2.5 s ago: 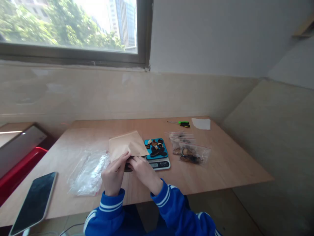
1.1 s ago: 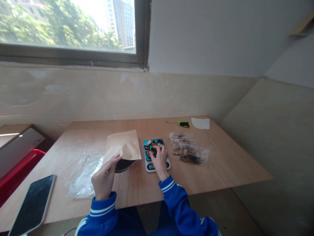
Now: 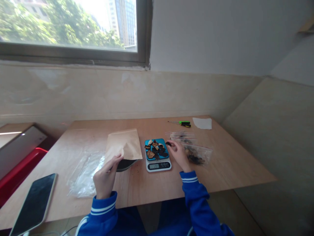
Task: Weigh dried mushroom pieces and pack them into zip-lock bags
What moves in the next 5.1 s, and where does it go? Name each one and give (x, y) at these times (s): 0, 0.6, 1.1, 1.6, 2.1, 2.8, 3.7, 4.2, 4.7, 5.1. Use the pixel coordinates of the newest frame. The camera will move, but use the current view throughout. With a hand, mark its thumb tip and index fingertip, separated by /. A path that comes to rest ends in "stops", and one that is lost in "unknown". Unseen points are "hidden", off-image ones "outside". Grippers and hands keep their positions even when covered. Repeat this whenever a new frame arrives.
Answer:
clear zip-lock bag: hidden hidden (88, 175) (92, 173) (92, 173) (133, 163) (125, 163) (132, 160) (137, 160) (136, 160)
small dark mushroom piece: (168, 144) (177, 165) (175, 165) (173, 152) hidden hidden hidden hidden hidden hidden
left hand: (119, 161)/(121, 157) (111, 169)/(112, 162) (103, 176)/(103, 174) (100, 171)/(102, 165) (89, 174)/(87, 167) (132, 177)/(132, 168) (120, 165)/(118, 171) (127, 159)/(127, 157) (133, 158)/(132, 157) (131, 159)/(131, 160)
right hand: (169, 145)/(167, 141) (178, 167)/(175, 162) (177, 167)/(173, 162) (174, 155)/(171, 150) (169, 143)/(166, 141) (133, 162)/(133, 155) (164, 157)/(162, 153) (158, 157)/(155, 147) (150, 158)/(149, 145) (154, 153)/(148, 146)

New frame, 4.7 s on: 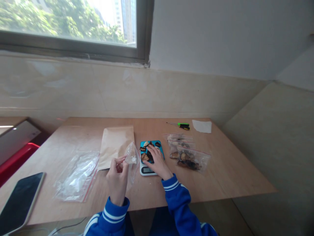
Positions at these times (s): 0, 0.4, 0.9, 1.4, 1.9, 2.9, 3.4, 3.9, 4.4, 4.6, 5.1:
clear zip-lock bag: (130, 163) (129, 163) (130, 163) (130, 165) (132, 167) (130, 169) (133, 169) (131, 168) (128, 169) stops
handful of brown dried mushroom pieces: (148, 157) (148, 154) (155, 150) (135, 162) (132, 165) (130, 168) (133, 169) hidden hidden hidden hidden
bunch of dark dried mushroom pieces: hidden hidden hidden (159, 153) (159, 153) (158, 149) (156, 156) (135, 163) hidden hidden hidden
left hand: (125, 161)/(125, 160) (124, 162)/(124, 162) (124, 162)/(124, 163) (125, 163)/(125, 165) (127, 165)/(126, 167) (121, 165)/(120, 169) (125, 164)/(124, 169) (122, 166)/(121, 168) (116, 167)/(117, 169) stops
right hand: (145, 161)/(145, 147) (149, 156)/(144, 148) (152, 149)/(150, 145) (134, 160)/(134, 155) (132, 162)/(130, 153) (155, 147)/(154, 144) (156, 143)/(155, 143) (127, 163)/(132, 152) (145, 146)/(146, 138) (142, 149)/(142, 142) (149, 147)/(148, 146)

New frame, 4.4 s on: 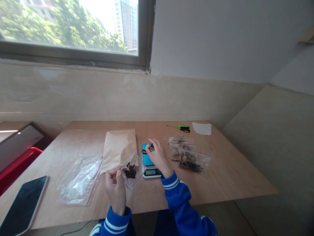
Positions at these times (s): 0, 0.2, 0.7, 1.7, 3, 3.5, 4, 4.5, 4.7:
clear zip-lock bag: (132, 172) (131, 174) (131, 173) (131, 174) (131, 172) (135, 161) (139, 164) (141, 172) (141, 177)
pale dried mushroom piece: hidden hidden hidden (150, 147) (140, 158) (138, 159) (140, 160) (142, 171) hidden
left hand: (120, 169)/(121, 171) (120, 170)/(120, 172) (119, 170)/(120, 171) (116, 172)/(118, 172) (116, 171)/(117, 171) (133, 172)/(133, 173) (129, 175)/(125, 170) (123, 160)/(125, 160) (118, 169)/(120, 167)
right hand: (147, 148)/(148, 141) (144, 152)/(144, 145) (150, 150)/(150, 149) (150, 148)/(146, 145) (145, 161)/(143, 154) (138, 174)/(146, 155) (156, 156)/(155, 157) (162, 164)/(158, 165) (163, 164)/(159, 166)

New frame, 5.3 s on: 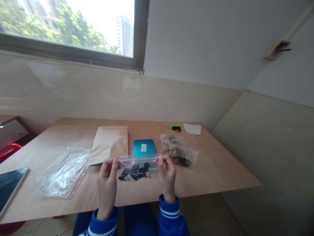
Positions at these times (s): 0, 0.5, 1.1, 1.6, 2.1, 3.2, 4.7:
clear zip-lock bag: (137, 168) (135, 170) (136, 172) (135, 173) (132, 174) (127, 173) (182, 161)
left hand: (117, 160)/(118, 163) (126, 164)/(126, 166) (132, 164)/(130, 166) (132, 166)/(131, 167) (126, 168)/(126, 168) (111, 163)/(111, 165) (106, 162)/(106, 154)
right hand: (160, 157)/(156, 162) (138, 163)/(137, 161) (136, 163)/(135, 164) (139, 162)/(135, 168) (133, 165)/(132, 170) (140, 165)/(138, 169) (172, 170)/(178, 163)

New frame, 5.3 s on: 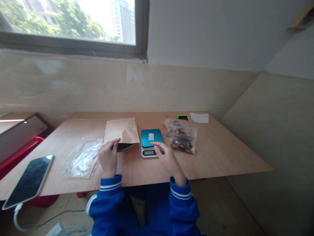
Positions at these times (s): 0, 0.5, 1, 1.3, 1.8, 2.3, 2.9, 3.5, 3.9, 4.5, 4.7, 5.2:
brown kraft paper pouch: (122, 133) (126, 141) (127, 142) (127, 142) (126, 141) (126, 141) (126, 141) (124, 144) (121, 146) (121, 145) (122, 145) (123, 143)
handful of tan and dark mushroom pieces: hidden hidden hidden hidden (129, 159) (133, 159) (138, 159) (159, 145) (151, 136) (153, 138) stops
left hand: (118, 142)/(120, 139) (125, 152)/(127, 147) (128, 153)/(130, 150) (128, 154)/(130, 151) (126, 153)/(128, 150) (126, 152)/(128, 149) (125, 153)/(127, 150) (121, 154)/(122, 151) (116, 156)/(118, 153) (117, 156)/(119, 153) (117, 155)/(119, 152) (121, 153)/(122, 150)
right hand: (155, 148)/(150, 144) (124, 153)/(118, 152) (117, 155)/(115, 155) (120, 154)/(115, 157) (123, 160)/(117, 158) (128, 161)/(122, 158) (142, 165)/(137, 161) (168, 147)/(162, 143) (148, 136)/(147, 135) (153, 139)/(153, 133) (155, 136)/(155, 133) (127, 163)/(117, 161)

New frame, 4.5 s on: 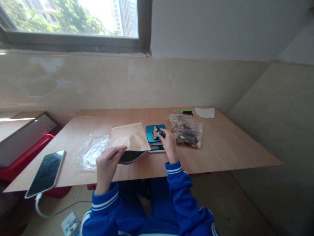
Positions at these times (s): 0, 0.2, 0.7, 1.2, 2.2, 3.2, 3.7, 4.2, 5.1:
right hand: (158, 134)/(158, 129) (160, 131)/(160, 128) (134, 158)/(124, 155) (119, 147)/(113, 142) unknown

